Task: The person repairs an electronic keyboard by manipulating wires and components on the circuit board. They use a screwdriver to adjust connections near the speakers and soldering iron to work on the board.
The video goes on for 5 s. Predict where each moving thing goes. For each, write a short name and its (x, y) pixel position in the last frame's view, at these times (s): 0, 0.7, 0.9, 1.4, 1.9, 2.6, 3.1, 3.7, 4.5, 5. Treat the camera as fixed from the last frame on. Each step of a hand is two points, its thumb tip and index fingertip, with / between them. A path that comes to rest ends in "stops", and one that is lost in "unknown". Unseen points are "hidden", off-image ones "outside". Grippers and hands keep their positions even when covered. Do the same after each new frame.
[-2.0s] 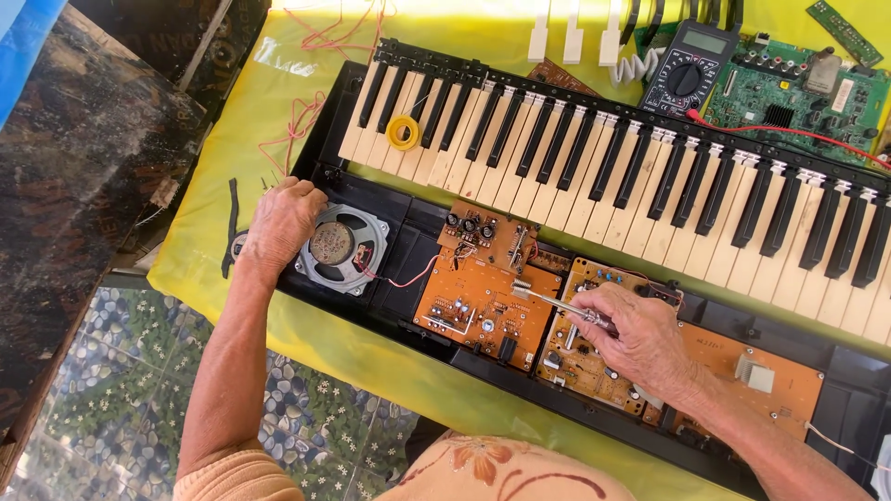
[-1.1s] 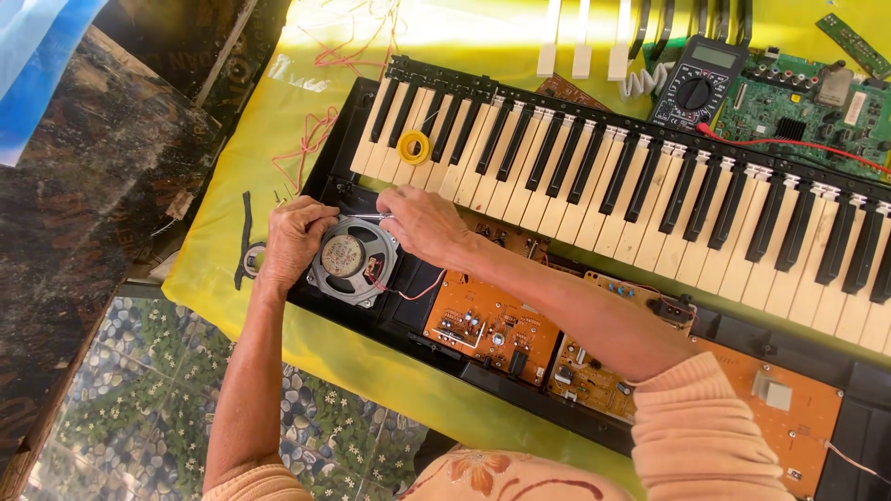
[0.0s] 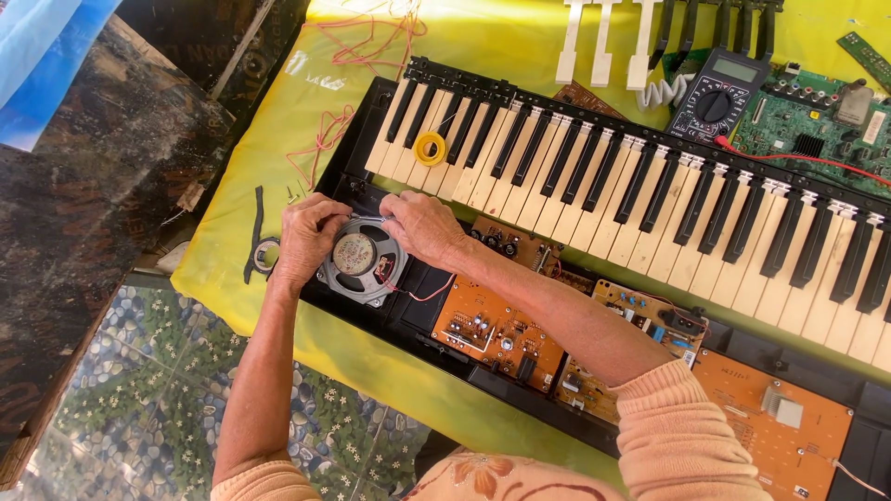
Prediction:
slim metal screwdriver: (380, 218) (377, 218) (376, 220) (377, 218) (378, 219) (372, 215) (361, 216) (354, 214) hidden hidden
right hand: (383, 224)/(386, 218) (379, 224)/(381, 217) (377, 225)/(380, 217) (381, 224)/(383, 218) (383, 223)/(382, 218) (375, 219)/(373, 212) (369, 221)/(373, 211) (364, 216)/(368, 205) (326, 208)/(316, 184) (322, 208)/(315, 191)

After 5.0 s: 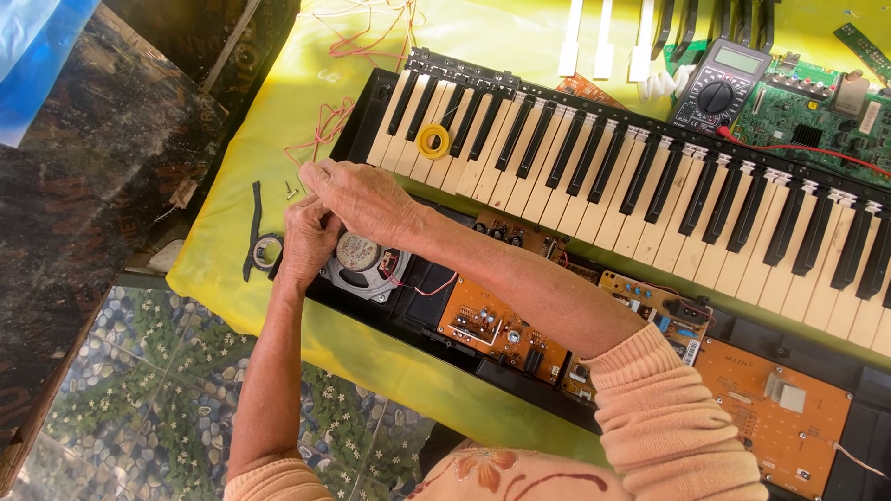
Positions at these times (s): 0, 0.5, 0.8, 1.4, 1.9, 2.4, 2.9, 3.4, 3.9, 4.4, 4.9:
slim metal screwdriver: hidden hidden hidden hidden (340, 162) (424, 207) (423, 204) (421, 204) (414, 201) stops
left hand: (340, 209)/(343, 212) (344, 209)/(344, 212) (343, 210)/(342, 215) (350, 211)/(347, 214) (352, 209)/(351, 208) (350, 211)/(352, 211) (338, 225)/(341, 215) (336, 234)/(345, 220) stops
right hand: (327, 202)/(321, 184) (324, 197)/(316, 177) (324, 197)/(315, 176) (333, 197)/(341, 179) (336, 165)/(340, 157) (348, 198)/(356, 201) (356, 210)/(354, 207) (345, 208)/(352, 207) (348, 217)/(355, 215) (347, 209)/(354, 208) (344, 211)/(354, 209)

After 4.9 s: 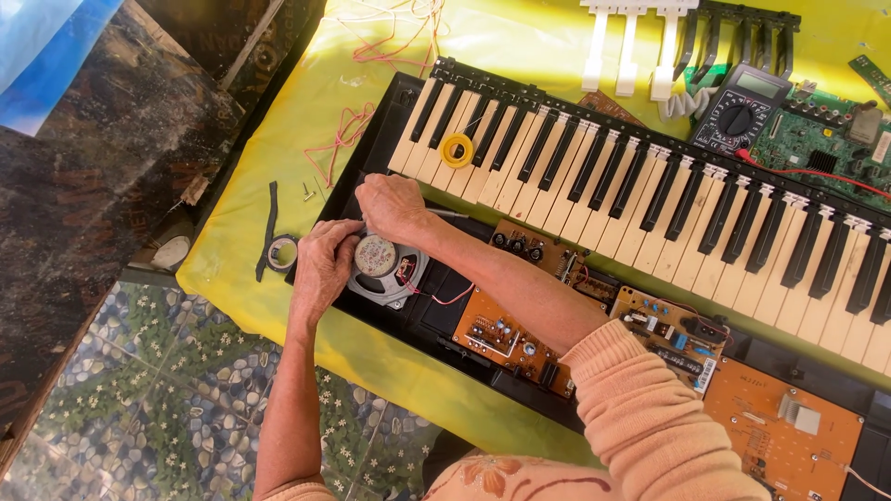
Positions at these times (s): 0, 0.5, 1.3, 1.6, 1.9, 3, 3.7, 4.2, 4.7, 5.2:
slim metal screwdriver: (432, 212) (411, 204) (378, 192) (378, 191) (380, 191) stops
left hand: (355, 235)/(365, 226) (357, 236)/(367, 225) (360, 238)/(372, 222) (361, 237)/(371, 220) (361, 239)/(370, 223) (366, 219)/(370, 208) (370, 220)/(370, 215) stops

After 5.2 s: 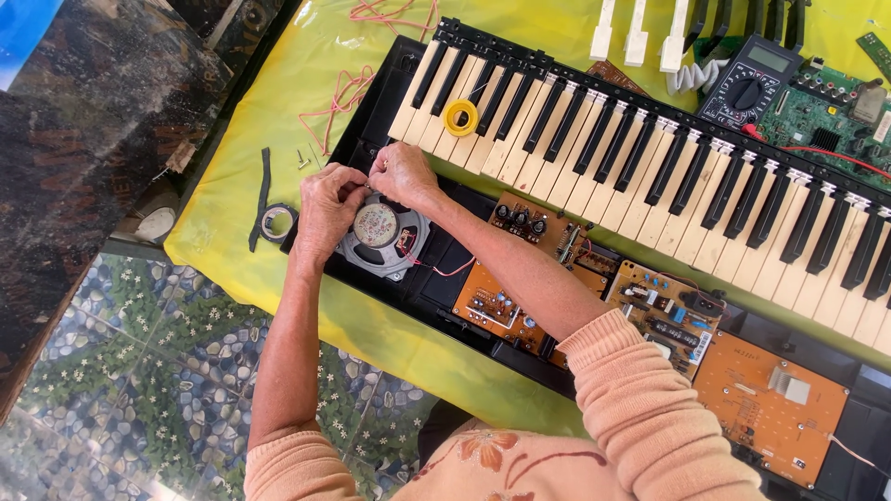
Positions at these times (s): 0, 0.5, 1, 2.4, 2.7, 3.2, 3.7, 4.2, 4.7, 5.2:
slim metal screwdriver: (381, 166) (428, 218) (383, 152) hidden hidden hidden hidden hidden hidden hidden
right hand: (373, 178)/(369, 179) (380, 172)/(370, 172) (371, 162)/(372, 151) (345, 177)/(338, 156) (346, 174)/(338, 149) (331, 174)/(325, 147) (334, 177)/(324, 157) (341, 173)/(344, 135) (357, 156)/(360, 161) (364, 157)/(356, 156)

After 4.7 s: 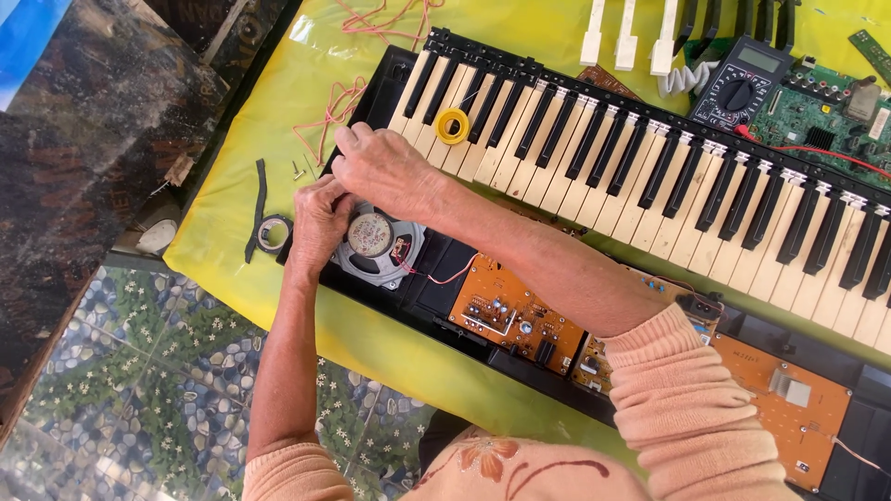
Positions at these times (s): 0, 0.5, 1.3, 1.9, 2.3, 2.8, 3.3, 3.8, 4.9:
right hand: (352, 166)/(356, 171) (359, 167)/(351, 166) (335, 171)/(337, 171) (340, 177)/(336, 176) (354, 165)/(345, 164) (362, 168)/(367, 178) (355, 182)/(354, 187) (369, 179)/(367, 188) (379, 175)/(378, 170)

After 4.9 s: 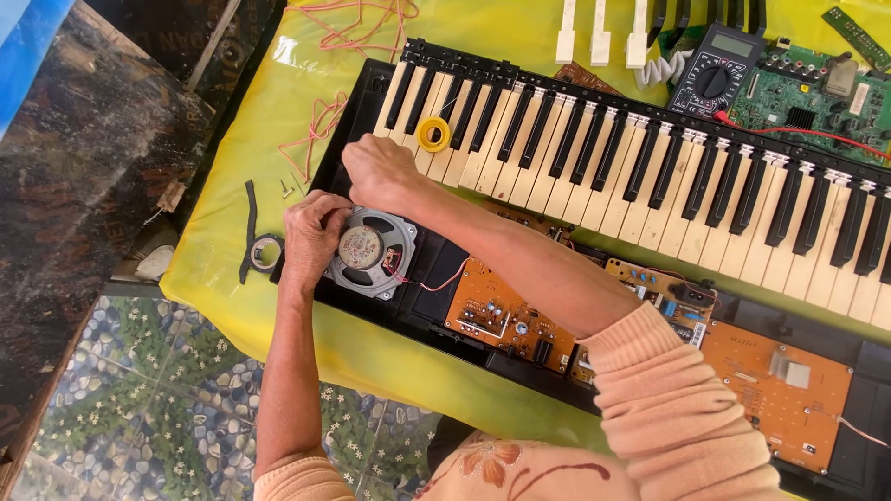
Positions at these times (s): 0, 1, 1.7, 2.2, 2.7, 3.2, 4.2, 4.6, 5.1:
slim metal screwdriver: hidden hidden hidden hidden hidden hidden (385, 201) (612, 249) (888, 330)
left hand: (348, 207)/(351, 210) (324, 209)/(337, 218) (322, 223)/(333, 219) (329, 224)/(339, 210) (323, 208)/(341, 208) (344, 211)/(347, 212) (328, 206)/(350, 201) (335, 206)/(354, 195) (514, 199)/(527, 187)
right hand: (366, 188)/(365, 183) (339, 199)/(339, 199) (338, 207)/(338, 197) (360, 197)/(360, 189) (337, 196)/(345, 185) (302, 201)/(308, 191) (391, 199)/(394, 197) (621, 255)/(623, 250) outside

